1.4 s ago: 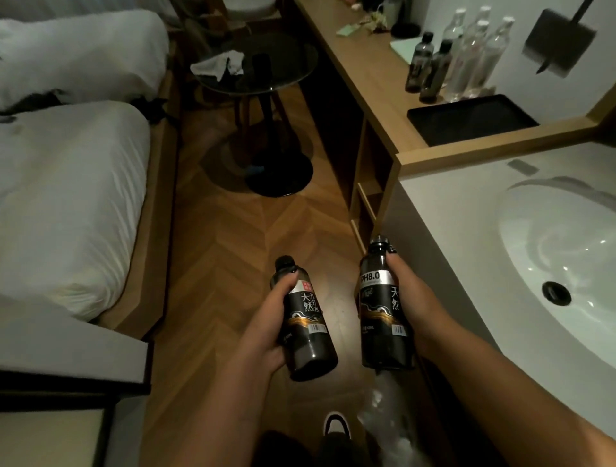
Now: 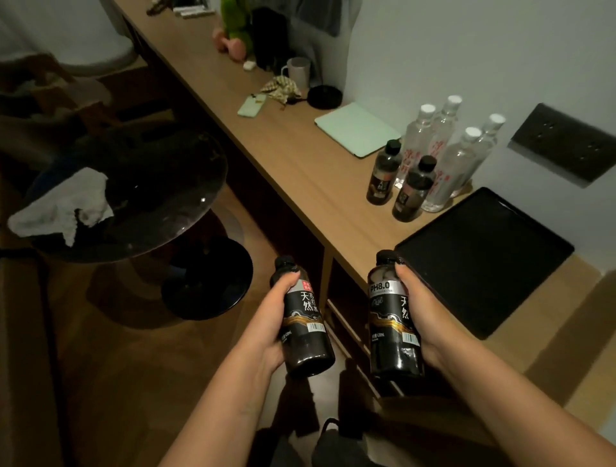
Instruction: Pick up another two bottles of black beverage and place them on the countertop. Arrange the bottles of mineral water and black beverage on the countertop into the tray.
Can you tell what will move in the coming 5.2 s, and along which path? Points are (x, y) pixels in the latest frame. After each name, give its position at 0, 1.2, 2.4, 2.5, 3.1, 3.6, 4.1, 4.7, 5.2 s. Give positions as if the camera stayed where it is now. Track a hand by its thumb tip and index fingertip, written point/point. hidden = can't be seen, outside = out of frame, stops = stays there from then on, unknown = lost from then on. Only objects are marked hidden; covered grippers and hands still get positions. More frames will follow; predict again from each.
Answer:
black beverage bottle: (302, 319) (370, 188) stops
black beverage bottle: (393, 319) (400, 195) (394, 200) stops
clear water bottle with white cap: (450, 171) (450, 171) (451, 158) (452, 159) (509, 142) (532, 166) (532, 158) (530, 154) (546, 85)
clear water bottle with white cap: (415, 144) (415, 144) (415, 144) (415, 144) (415, 144) (415, 144) (419, 146) (417, 143) (441, 115)
left hand: (305, 274)/(314, 294) (375, 195)/(381, 171) (431, 110)/(444, 99) (436, 107)/(449, 94) (453, 133)/(467, 124) (487, 123)/(490, 122) (446, 112)/(458, 92) (424, 132)/(444, 104) (446, 103)/(463, 74)
right hand: (393, 266)/(375, 288) (382, 187)/(407, 182) (454, 137)/(471, 129) (458, 140)/(475, 133) (539, 120)/(553, 113) (543, 158)/(562, 150) (545, 156)/(562, 149) (543, 156)/(567, 158) (548, 121)/(599, 93)

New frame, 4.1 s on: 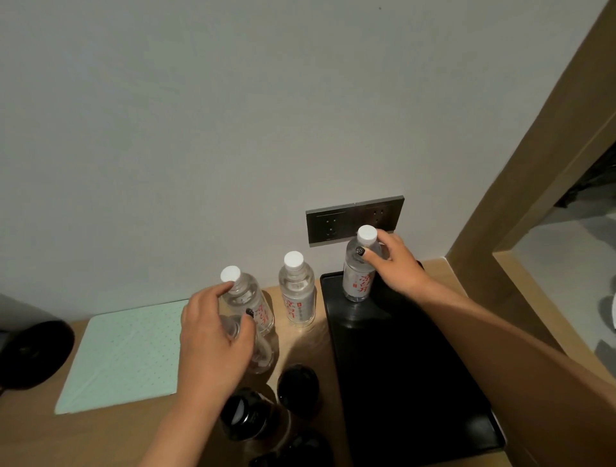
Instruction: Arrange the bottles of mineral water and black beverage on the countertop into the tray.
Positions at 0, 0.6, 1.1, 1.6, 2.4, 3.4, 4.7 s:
clear water bottle with white cap: (360, 265) (356, 265) (354, 264) (354, 264) (369, 253) (368, 260) (361, 259)
clear water bottle with white cap: (249, 345) (245, 341) (250, 321) (344, 298) (397, 266) (397, 258) (402, 257)
clear water bottle with white cap: (246, 299) (246, 299) (246, 299) (246, 299) (246, 299) (246, 299) (220, 321)
left hand: (248, 315)/(234, 281) (244, 343)/(231, 301) (244, 324)/(225, 280) (356, 305)/(321, 228) (370, 267)/(373, 217) (359, 273)/(369, 216) (192, 310)/(188, 289)
right hand: (362, 250)/(361, 229) (359, 249)/(368, 230) (363, 256)/(378, 210) (329, 322)/(340, 278) (390, 276)/(397, 255) (391, 274)/(400, 242) (282, 348)/(287, 312)

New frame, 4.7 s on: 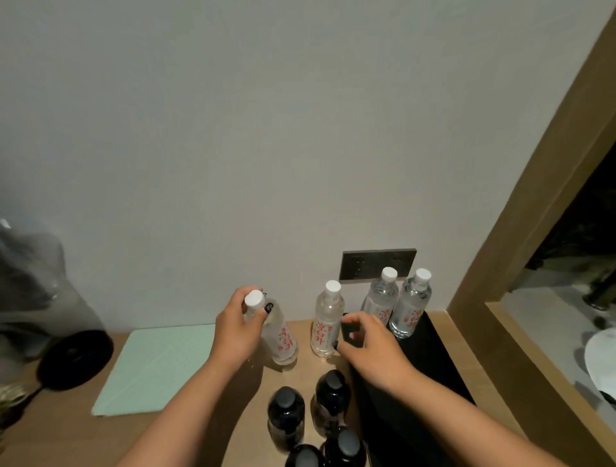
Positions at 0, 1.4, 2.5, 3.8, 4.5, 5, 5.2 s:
clear water bottle with white cap: (327, 319) (399, 333) (389, 330) (444, 338) (426, 333) (422, 330) (421, 331)
clear water bottle with white cap: (272, 329) (338, 316) (328, 316) (399, 328) (394, 328) stops
left hand: (263, 310)/(263, 293) (350, 303)/(344, 272) (341, 311)/(330, 284) (410, 305)/(403, 282) (406, 318)/(404, 296) (406, 317)/(400, 295) (404, 317)/(398, 294)
right hand: (334, 341)/(337, 316) (390, 355)/(405, 331) (380, 348)/(395, 323) (438, 349)/(450, 319) (422, 341)/(436, 314) (419, 338)/(434, 312) (418, 338)/(434, 312)

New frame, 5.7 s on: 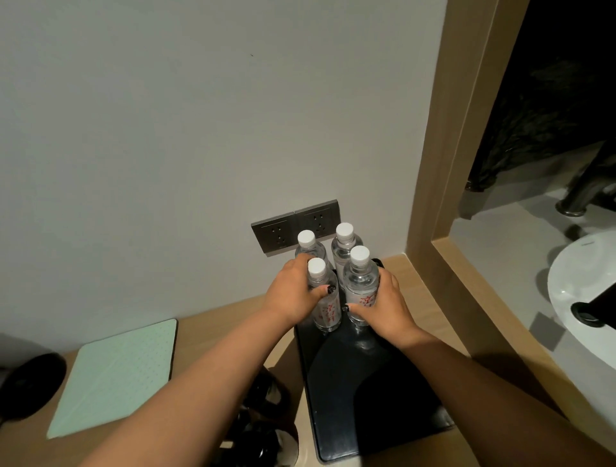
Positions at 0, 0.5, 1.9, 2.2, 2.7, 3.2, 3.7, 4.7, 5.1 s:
black beverage bottle: (218, 418) (218, 418) (140, 387) (153, 383) (175, 395) (190, 386) (251, 375) (281, 382) (279, 385)
black beverage bottle: (268, 393) (268, 393) hidden hidden (235, 402) (234, 380) (244, 379) (326, 362) (311, 358)
left hand: (328, 286)/(316, 257) (224, 342)/(218, 324) outside outside/(78, 391) (59, 400)/(133, 386) (85, 385)/(150, 375) (158, 358)/(233, 361) (223, 356)/(284, 356) (225, 355)/(287, 361)
right hand: (348, 307)/(369, 265) (320, 351)/(340, 297) outside/(95, 409) outside/(87, 445) (202, 404)/(229, 353) (244, 363)/(251, 343) (283, 309)/(301, 296) (330, 318)/(332, 322) (311, 334)/(310, 322)

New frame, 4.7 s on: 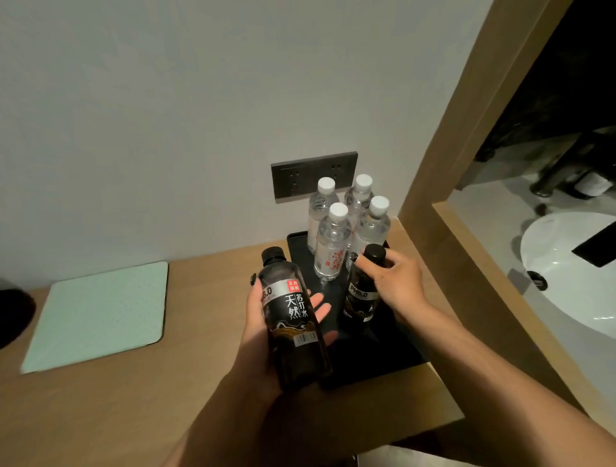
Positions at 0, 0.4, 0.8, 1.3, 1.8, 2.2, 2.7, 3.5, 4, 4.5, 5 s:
black beverage bottle: (292, 318) (290, 320) (281, 317) (306, 313) (369, 317) (414, 291) (393, 281) (378, 274) stops
black beverage bottle: (364, 286) (344, 286) (339, 279) (346, 277) (346, 277) (352, 277) (349, 282) (347, 282) (347, 283) (342, 278) (342, 278)
left hand: (263, 278)/(311, 287) (261, 279)/(313, 292) (251, 276)/(300, 291) (288, 272)/(328, 298) (394, 289)/(388, 289) (365, 254)/(366, 233) (346, 271)/(359, 254) (349, 274)/(360, 256) (347, 273)/(360, 251) (322, 268)/(328, 237) (258, 395)/(246, 360)
right hand: (354, 257)/(358, 259) (329, 273)/(330, 261) (329, 269)/(343, 251) (354, 265)/(378, 236) (392, 262)/(383, 254) (421, 266)/(419, 250) (401, 265)/(398, 249) (384, 261)/(381, 241) (384, 263)/(381, 238) (392, 255)/(404, 223) (310, 334)/(298, 322)

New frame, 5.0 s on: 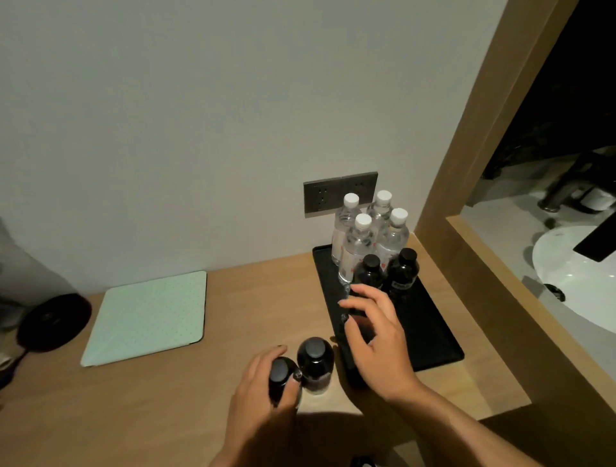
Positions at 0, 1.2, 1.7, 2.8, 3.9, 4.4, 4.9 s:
black beverage bottle: (283, 381) outside outside (404, 324) (390, 318) stops
black beverage bottle: (316, 364) hidden (314, 364) (301, 355) (297, 345) (319, 332) (371, 329)
left hand: (302, 372)/(289, 346) (330, 406)/(339, 392) (332, 406)/(290, 379) (293, 328)/(304, 342) (288, 319)/(306, 328) (317, 308)/(324, 315) (405, 322)/(385, 308)
right hand: (347, 318)/(338, 304) outside outside (378, 333)/(396, 321) (375, 313)/(403, 272) (383, 315)/(380, 282) (366, 272)/(365, 258)

